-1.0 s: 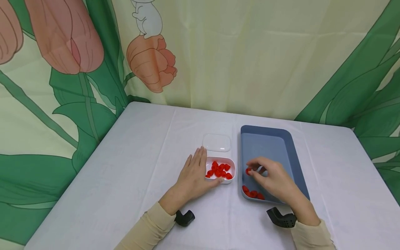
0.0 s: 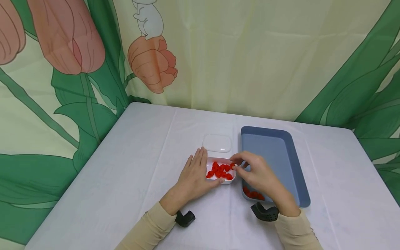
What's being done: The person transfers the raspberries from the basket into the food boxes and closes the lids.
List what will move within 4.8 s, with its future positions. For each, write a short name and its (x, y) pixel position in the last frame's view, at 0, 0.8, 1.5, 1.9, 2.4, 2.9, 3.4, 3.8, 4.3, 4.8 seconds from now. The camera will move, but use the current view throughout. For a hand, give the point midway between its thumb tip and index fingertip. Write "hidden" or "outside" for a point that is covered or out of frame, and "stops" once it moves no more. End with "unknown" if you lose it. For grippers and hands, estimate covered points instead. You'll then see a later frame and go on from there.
right hand: (235, 166) (232, 167) (243, 166) (249, 167) (255, 173) (259, 182) (259, 190) (259, 194) (259, 195) (256, 189)

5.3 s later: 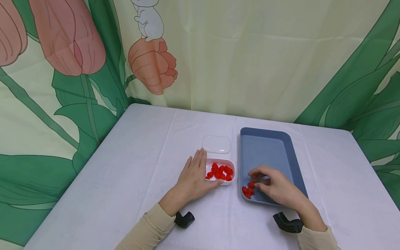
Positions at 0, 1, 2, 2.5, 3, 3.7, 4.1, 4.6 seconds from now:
red raspberry: (251, 185) (251, 182) (247, 170) (236, 168) (227, 167) (219, 169) hidden hidden
right hand: (255, 183) (252, 183) (249, 171) (238, 169) (227, 169) (220, 170) (223, 169) (235, 167)

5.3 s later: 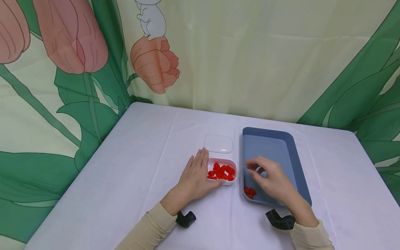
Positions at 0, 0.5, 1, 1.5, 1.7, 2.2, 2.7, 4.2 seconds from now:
right hand: (250, 170) (254, 175) (256, 179) (255, 183) (255, 185) (254, 188) stops

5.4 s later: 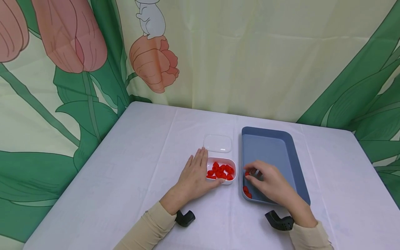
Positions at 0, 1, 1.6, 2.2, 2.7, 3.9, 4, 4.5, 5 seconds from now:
red raspberry: (248, 174) (230, 168) (227, 170) hidden hidden hidden hidden hidden hidden
right hand: (247, 175) (230, 170) (226, 172) (240, 168) (249, 172) (248, 187) (247, 188) stops

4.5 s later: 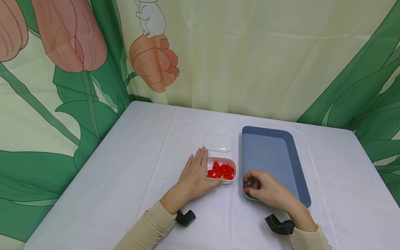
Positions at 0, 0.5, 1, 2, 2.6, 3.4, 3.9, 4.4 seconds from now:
red raspberry: (246, 188) (246, 187) (246, 187) (246, 188) (250, 180) stops
right hand: (248, 189) (249, 190) (249, 190) (250, 189) (253, 181) (252, 178) stops

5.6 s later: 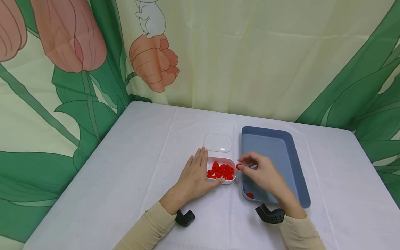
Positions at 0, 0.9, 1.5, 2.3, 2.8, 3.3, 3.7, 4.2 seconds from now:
red raspberry: (239, 167) (226, 165) hidden hidden hidden hidden hidden hidden
right hand: (242, 165) (227, 163) (233, 163) (248, 167) (253, 175) (253, 185) (252, 190) (252, 193)

